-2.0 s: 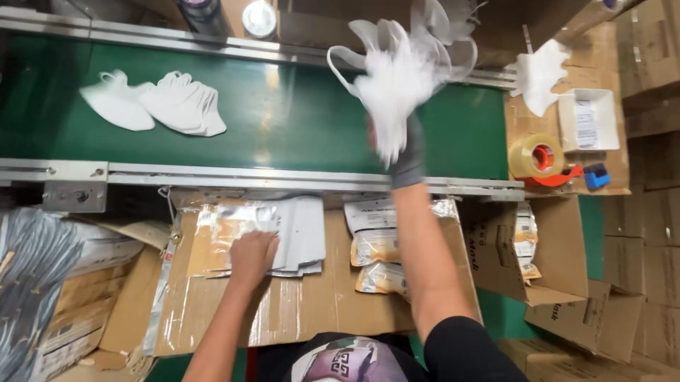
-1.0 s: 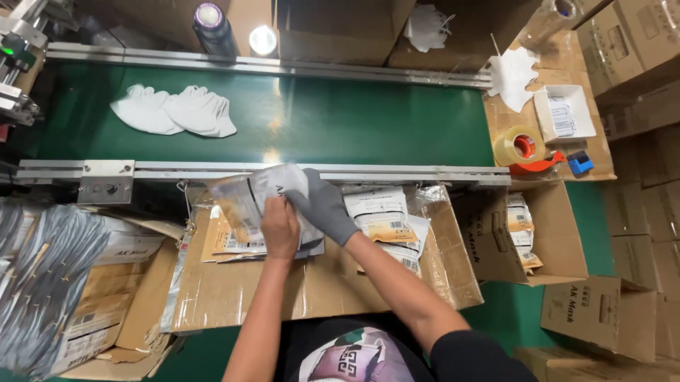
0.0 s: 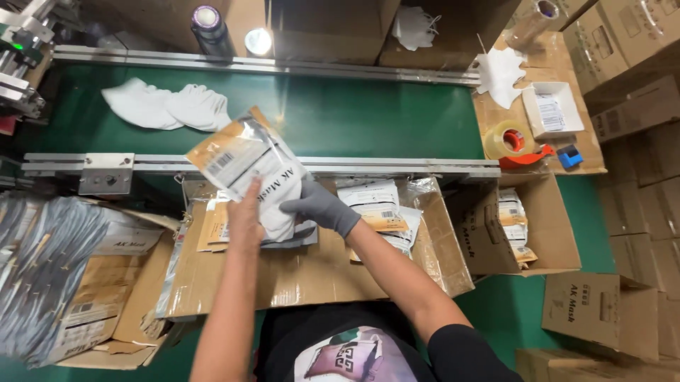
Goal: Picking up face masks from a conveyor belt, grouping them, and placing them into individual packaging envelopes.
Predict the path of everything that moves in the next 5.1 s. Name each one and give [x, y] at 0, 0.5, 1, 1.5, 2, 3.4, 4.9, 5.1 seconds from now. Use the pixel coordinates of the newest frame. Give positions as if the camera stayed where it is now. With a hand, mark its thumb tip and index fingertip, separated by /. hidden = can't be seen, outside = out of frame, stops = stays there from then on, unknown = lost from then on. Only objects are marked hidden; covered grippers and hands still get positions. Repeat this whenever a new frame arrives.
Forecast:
white and orange mask envelope: [246, 164] [275, 154] [282, 189] [297, 208] [397, 198] [377, 221] stops
stack of white face masks: [199, 108] [199, 108] [199, 108] [199, 108] [199, 108] [306, 115] [323, 140] [322, 142]
left hand: [256, 179]/[251, 169] [277, 181]/[296, 176] [280, 178]/[281, 173] [286, 177]/[283, 180] [329, 207]/[330, 206] [297, 124]/[291, 115] [288, 153]/[265, 132] [255, 119]/[240, 120]
right hand: [284, 206]/[274, 195] [288, 187]/[283, 171] [300, 185]/[299, 181] [290, 193]/[299, 196] [409, 208]/[411, 203] [305, 108]/[306, 107] [324, 133]/[329, 124] [323, 133]/[326, 123]

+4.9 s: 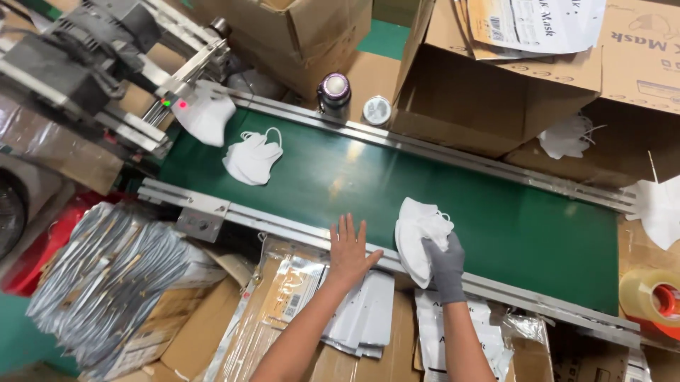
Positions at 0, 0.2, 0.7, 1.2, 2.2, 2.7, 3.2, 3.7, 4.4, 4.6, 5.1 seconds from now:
stack of white face masks: [421, 239] [421, 238] [345, 193] [362, 223] [395, 273] [394, 291] [348, 302] [366, 303] [383, 349] hidden hidden
white and orange mask envelope: [313, 297] [313, 297] [313, 297] [313, 297] [313, 297] [310, 292] [302, 306] [335, 288] [354, 272] [371, 265] [356, 331]
left hand: [381, 247]/[363, 217] [357, 201]/[342, 196] [352, 213]/[341, 189] [358, 236]/[347, 214] [342, 314]/[336, 311] [337, 301]/[338, 296] [328, 311]/[326, 305] [358, 292]/[355, 289] [362, 309]/[363, 280] [358, 309]/[383, 298] [347, 295]/[347, 291]
right hand: [427, 238]/[435, 227] [425, 239]/[432, 226] [374, 202]/[377, 184] [370, 247]/[381, 213] [447, 249]/[421, 238] [398, 290]/[404, 272] [369, 293]/[369, 281] [367, 299]/[389, 281] [365, 333]/[358, 308] [393, 290]/[402, 270] [391, 326]/[399, 316]

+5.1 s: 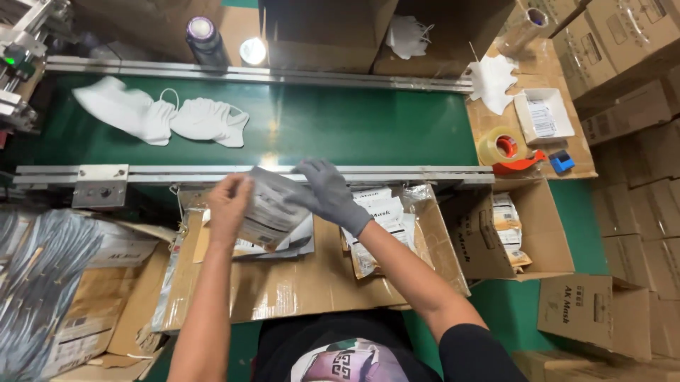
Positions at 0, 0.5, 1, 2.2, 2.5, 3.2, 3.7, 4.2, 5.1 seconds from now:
white and orange mask envelope: [271, 209] [295, 215] [359, 201] hidden hidden hidden hidden hidden hidden
pile of filled mask envelopes: [379, 231] [379, 231] [379, 231] [472, 230] [529, 240] [476, 233] [455, 248] [445, 237] [488, 232]
small open cardboard box: [508, 230] [508, 230] [508, 230] [508, 230] [508, 230] [508, 230] [508, 230] [508, 230] [479, 234]
left hand: [253, 183]/[254, 182] [279, 175]/[272, 181] [341, 204]/[327, 188] unknown
right hand: [291, 184]/[298, 179] [298, 206]/[305, 208] [367, 200]/[375, 189] [491, 241]/[487, 227] [540, 229]/[533, 223] [490, 255]/[504, 242] [457, 247]/[477, 240] [464, 255]/[480, 241] [498, 229]/[507, 221]

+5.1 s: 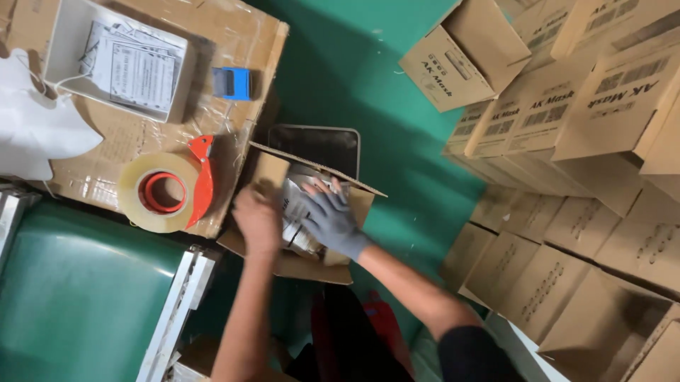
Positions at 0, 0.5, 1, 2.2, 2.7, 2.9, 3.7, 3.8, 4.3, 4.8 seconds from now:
pile of filled mask envelopes: [305, 212] [323, 221] [332, 220] [283, 200] stops
small open cardboard box: [303, 215] [315, 226] [312, 166] stops
stack of white face masks: outside outside outside outside [61, 181] [78, 156] [26, 283] [25, 261] [53, 224] [63, 327]
left hand: [270, 201]/[260, 189] [291, 230]/[279, 208] outside outside outside [28, 285]/[30, 287] outside outside outside outside
right hand: [302, 223]/[302, 201] [306, 225]/[298, 203] [304, 224]/[310, 197] outside outside outside outside outside outside outside

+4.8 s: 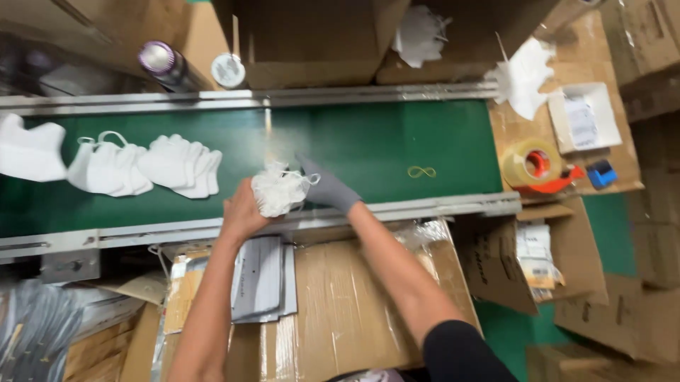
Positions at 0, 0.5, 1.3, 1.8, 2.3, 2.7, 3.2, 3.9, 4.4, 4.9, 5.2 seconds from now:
stack of white face masks: [280, 191] [276, 193] [299, 230] [288, 230] [239, 268] [259, 256] hidden hidden hidden hidden hidden
white and orange mask envelope: [223, 281] [223, 281] [215, 306] [218, 289] [202, 309] [229, 299] [273, 256] [302, 325] [375, 273] stops
stack of white face masks: [181, 164] [181, 164] [181, 164] [181, 164] [181, 164] [181, 164] [181, 164] [181, 164] [181, 164] [328, 144] [326, 144]
left hand: [278, 204]/[269, 181] [275, 210]/[234, 182] [255, 283]/[251, 278] [256, 267]/[255, 262] [247, 285]/[239, 276] [255, 274]/[256, 277] [288, 275]/[305, 280] [309, 292]/[309, 286] [277, 237]/[264, 225] [258, 156]/[245, 157] [304, 158]/[286, 144]
right hand: [296, 190]/[292, 157] [288, 211]/[293, 173] [304, 245]/[306, 221] [293, 243]/[302, 219] [246, 273]/[243, 263] [272, 280]/[286, 257] [294, 272]/[287, 257] [306, 293]/[318, 280] [374, 239]/[390, 226] [324, 141]/[330, 135] [339, 142]/[342, 137]

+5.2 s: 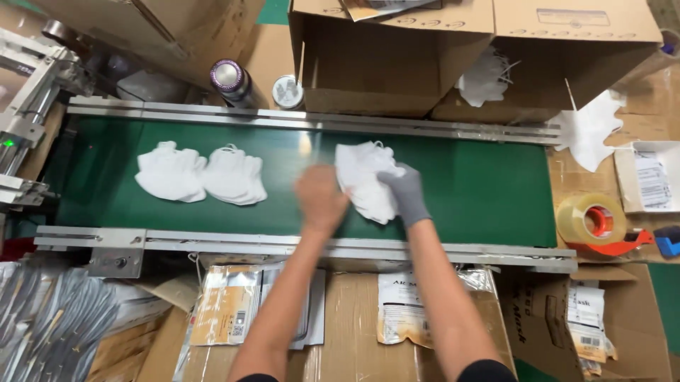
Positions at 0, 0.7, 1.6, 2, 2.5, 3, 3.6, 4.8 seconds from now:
stack of white face masks: [368, 180] [363, 185] [261, 224] [280, 231] [299, 305] [289, 309] [301, 373] hidden
white and orange mask envelope: [244, 306] [244, 306] [244, 306] [244, 306] [247, 306] [241, 299] [276, 302] [339, 362]
left hand: [343, 189]/[327, 174] [224, 189]/[199, 187] [271, 226]/[238, 200] [275, 277]/[265, 266] [286, 289]/[281, 283] [289, 300]/[287, 288] [292, 289]/[291, 291] [322, 318]/[317, 310]
right hand: [377, 176]/[380, 171] [382, 184]/[385, 171] [291, 228]/[292, 205] [350, 195]/[346, 171] [333, 263]/[339, 242] [325, 263]/[324, 248] [311, 292]/[324, 279] [336, 325]/[346, 317]

